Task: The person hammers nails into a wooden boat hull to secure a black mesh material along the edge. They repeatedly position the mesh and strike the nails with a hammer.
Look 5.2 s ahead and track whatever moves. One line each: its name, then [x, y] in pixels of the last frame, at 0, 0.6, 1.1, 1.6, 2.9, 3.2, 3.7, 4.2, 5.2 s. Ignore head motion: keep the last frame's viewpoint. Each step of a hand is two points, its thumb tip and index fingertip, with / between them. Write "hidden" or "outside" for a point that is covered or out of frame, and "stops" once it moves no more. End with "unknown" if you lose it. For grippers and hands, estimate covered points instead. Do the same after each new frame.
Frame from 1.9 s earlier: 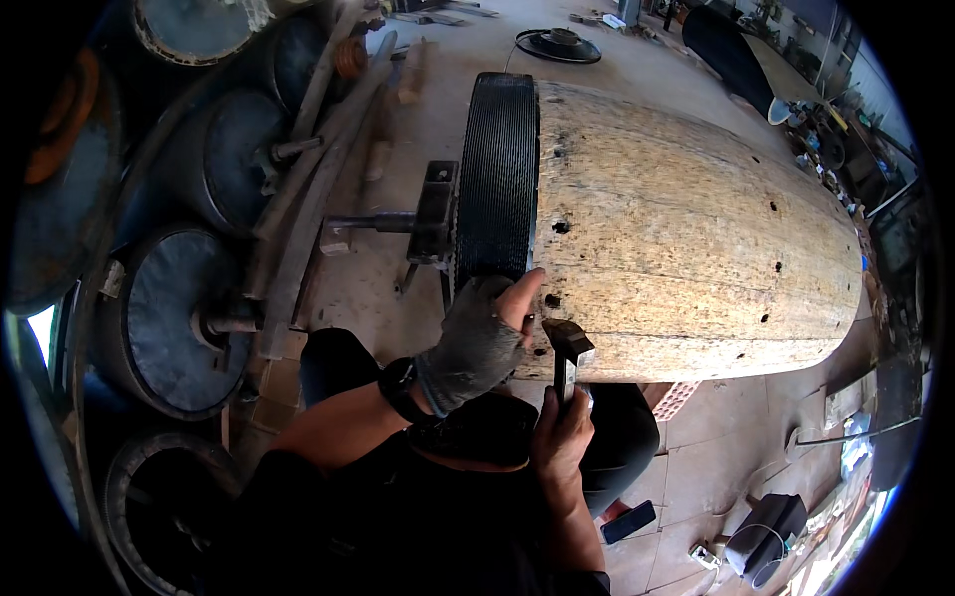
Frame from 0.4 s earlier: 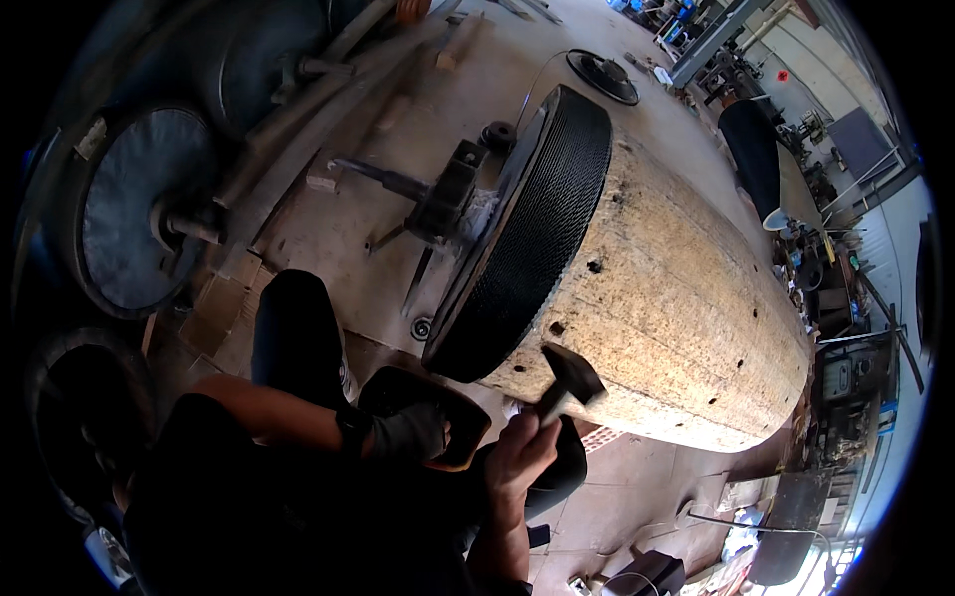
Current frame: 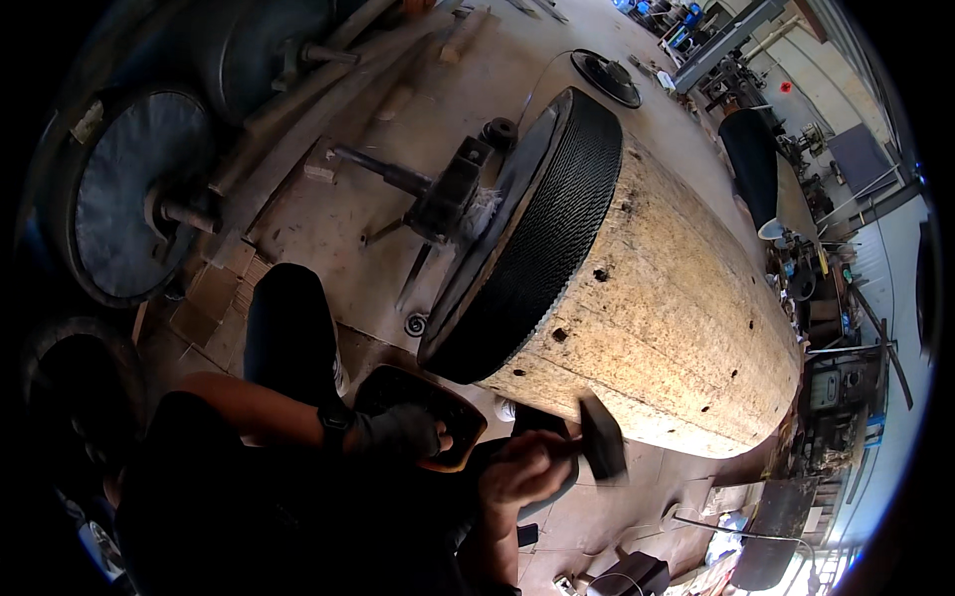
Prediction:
steel-headed hammer: [585, 443] [553, 400] [549, 385] [535, 408] [532, 416] [545, 430] [555, 446] [542, 413] [534, 408]
large wooden barrel-shaped hull with black band: [642, 302] [642, 302] [646, 299] [641, 320] [628, 329] stops
left hand: [435, 449]/[441, 440] [536, 336]/[562, 316] [580, 259]/[595, 250] [529, 342]/[560, 321] [467, 438]/[493, 418] [430, 461]/[426, 444] [439, 462]/[435, 450] [435, 475]/[440, 467] [553, 318]/[544, 321]
right hand: [552, 446]/[534, 435] [526, 416]/[526, 424] [530, 404]/[535, 404] [509, 424]/[523, 426] [512, 436]/[523, 427] [517, 434]/[522, 431] [524, 450]/[510, 452] [519, 434]/[523, 433] [512, 426]/[515, 428]

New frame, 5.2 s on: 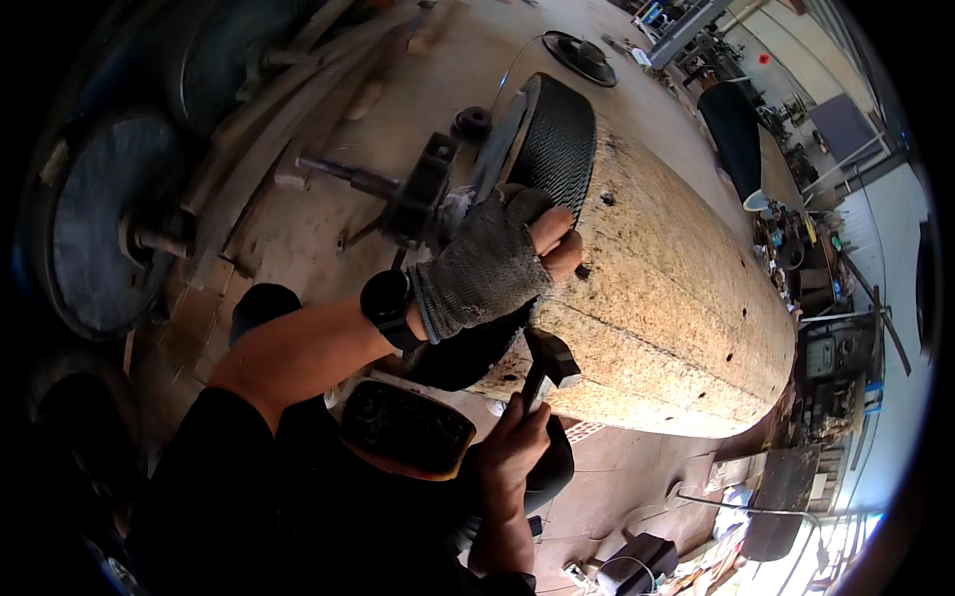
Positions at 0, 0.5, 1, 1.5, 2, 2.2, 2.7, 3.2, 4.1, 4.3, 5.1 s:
steel-headed hammer: [540, 378] [505, 409] [505, 402] [516, 403] [518, 401] [542, 431] [537, 421] [563, 494] [545, 455] [528, 409] [498, 424]
large wooden barrel-shaped hull with black band: [630, 283] [620, 301] [618, 304] [618, 304] [618, 304] [618, 304] [618, 304] [618, 304] [622, 305] [615, 310] [608, 328]
left hand: [560, 257]/[550, 259] [487, 365]/[521, 346] [491, 370]/[532, 334] [501, 370]/[538, 332] [420, 459]/[427, 443] [413, 462]/[410, 452] [420, 451]/[416, 441] [427, 462]/[428, 449] [540, 285]/[547, 269] [537, 282]/[548, 271] [472, 398]/[501, 381]
right hand: [516, 401]/[520, 404] [483, 426]/[499, 425] [488, 426]/[503, 421] [493, 434]/[508, 428] [503, 432]/[504, 434] [512, 442]/[508, 446] [517, 447]/[507, 442] [522, 458]/[516, 456] [510, 438]/[514, 437] [507, 432]/[509, 432] [482, 446]/[495, 444]

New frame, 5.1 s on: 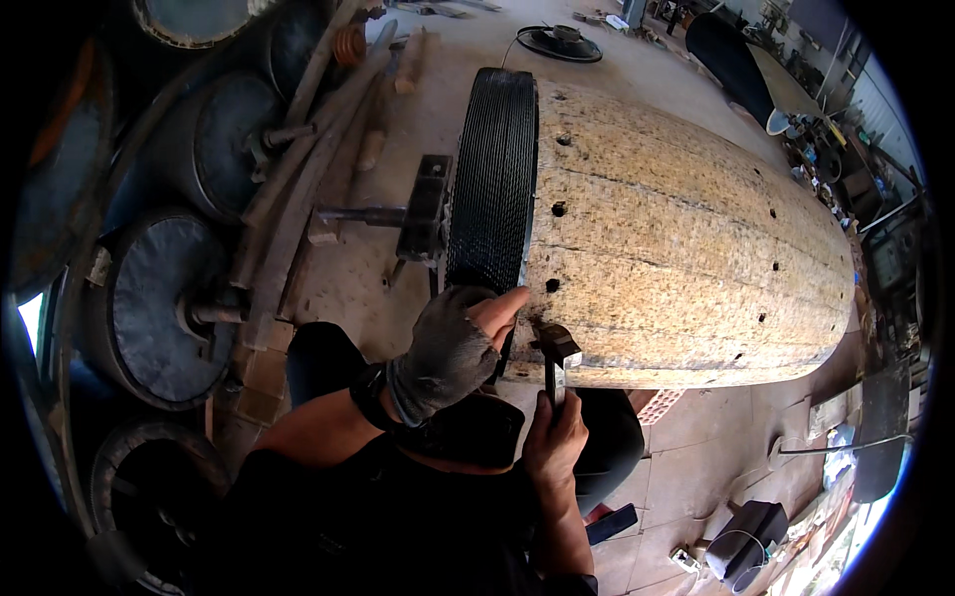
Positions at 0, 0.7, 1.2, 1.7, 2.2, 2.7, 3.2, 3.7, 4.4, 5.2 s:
steel-headed hammer: [555, 367] [561, 363] [611, 427] [557, 365] [613, 449] [568, 376] [561, 368] [550, 398] [546, 398] [548, 386]
large wooden barrel-shaped hull with black band: [651, 241] [646, 243] [646, 243] [646, 243] [646, 243] [644, 250] [641, 257] [641, 274] stops
left hand: [505, 325]/[525, 290] [517, 337]/[534, 285] [490, 458]/[486, 448] [492, 433]/[498, 414] [523, 252]/[531, 231] [516, 244]/[525, 226] [495, 226]/[522, 195] [494, 370]/[520, 339] [514, 368]/[527, 323] [488, 450]/[496, 427]
right hand: [542, 397]/[557, 391] [549, 403]/[560, 397] [557, 410]/[555, 408] [548, 398]/[553, 403] [559, 422]/[563, 421] [553, 399]/[555, 399] [550, 403]/[561, 398] [534, 424]/[548, 422] [531, 429]/[548, 418] [545, 426]/[551, 424]

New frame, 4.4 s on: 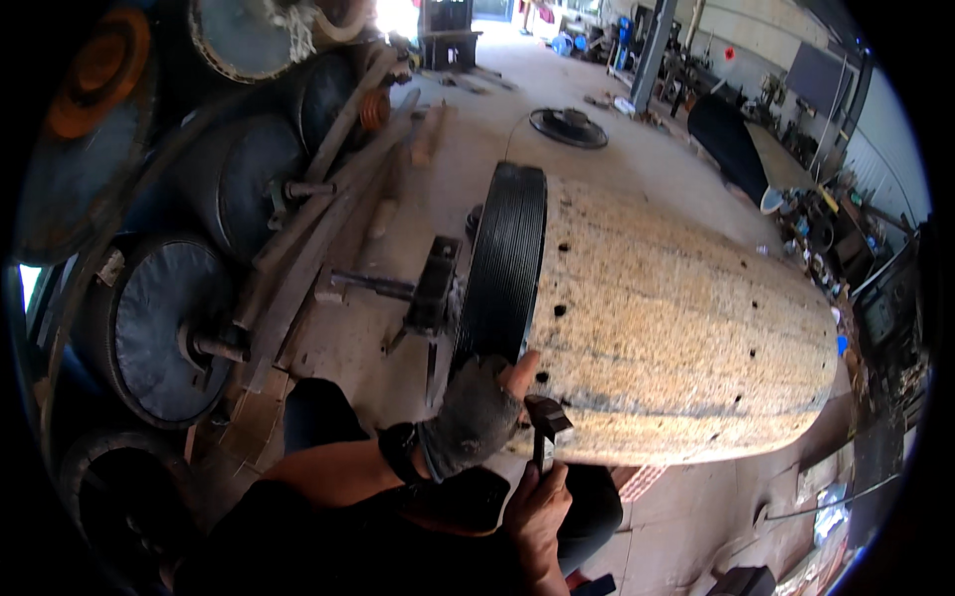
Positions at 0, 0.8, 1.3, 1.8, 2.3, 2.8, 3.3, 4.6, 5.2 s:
steel-headed hammer: [545, 437] [548, 426] [606, 476] [548, 434] [584, 478] [558, 431] [552, 459] [547, 456] [564, 484]
large wooden barrel-shaped hull with black band: [646, 323] [646, 323] [646, 323] [646, 323] [646, 323] [638, 327] [636, 338] [630, 357] [630, 357]
left hand: [517, 399]/[535, 350] [482, 488]/[492, 465] [477, 517]/[471, 507] [493, 452]/[506, 431] [515, 333]/[514, 329] [518, 325]/[524, 310] [509, 314]/[527, 295] [511, 429]/[527, 390] [470, 527]/[469, 517]
right hand: [528, 467]/[546, 457] [542, 464]/[548, 464] [559, 479]/[550, 481] [534, 464]/[545, 467] [548, 480]/[547, 485] [540, 458]/[550, 456] [535, 470]/[541, 464] [533, 487]/[545, 479] [547, 497]/[551, 493]

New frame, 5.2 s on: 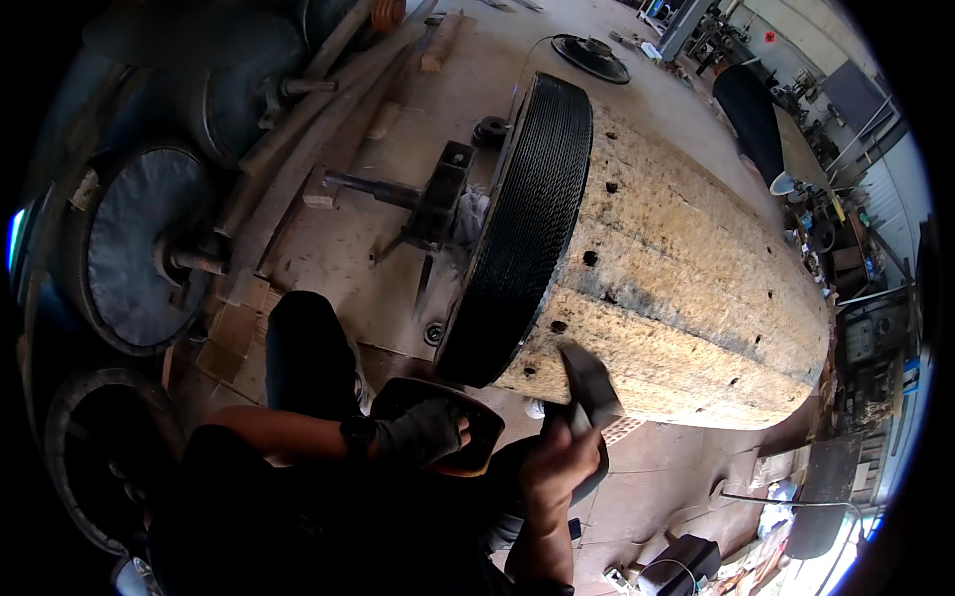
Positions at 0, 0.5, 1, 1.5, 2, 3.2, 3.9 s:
steel-headed hammer: [580, 405] [579, 400] [574, 386] [575, 409] [568, 375] [539, 403] [542, 409]
large wooden barrel-shaped hull with black band: [649, 276] [649, 276] [649, 276] [649, 276] [650, 272] [643, 302] [642, 302]
left hand: [457, 448]/[457, 436] [469, 446]/[465, 433] [486, 435]/[498, 412] [557, 253]/[552, 252] [560, 245]/[562, 240] [501, 369]/[545, 336] [522, 364]/[553, 321]
right hand: [561, 420]/[564, 416] [559, 421]/[551, 424] [549, 414]/[548, 418] [550, 429]/[549, 429] [551, 411]/[555, 411] [519, 426]/[534, 420] [523, 436]/[535, 430]

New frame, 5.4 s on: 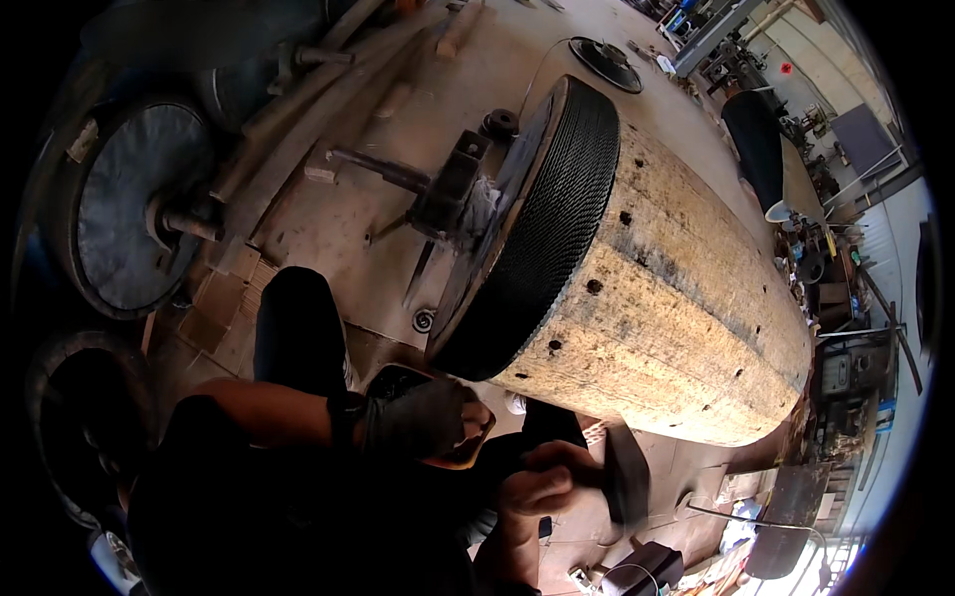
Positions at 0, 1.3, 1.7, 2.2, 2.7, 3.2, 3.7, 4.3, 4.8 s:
steel-headed hammer: [604, 478] [568, 437] [530, 402] [536, 397] [540, 388] [568, 441] [546, 398] [558, 409] [557, 420]
large wooden barrel-shaped hull with black band: [648, 292] [650, 297] [650, 305] [642, 313] [643, 310] stops
left hand: [469, 442]/[471, 431] [570, 227]/[590, 217] [513, 344]/[568, 337] [517, 362]/[573, 322] [519, 365]/[560, 321] [446, 455]/[450, 442] [453, 452]/[456, 441] [541, 323]/[550, 318] [557, 286]/[584, 269]
right hand: [547, 446]/[543, 445] [535, 418]/[551, 404] [509, 423]/[521, 425] [515, 424]/[532, 419] [524, 418]/[532, 412] [530, 427]/[539, 424] [527, 429]/[525, 434] [539, 425]/[544, 424] [532, 435]/[533, 434]

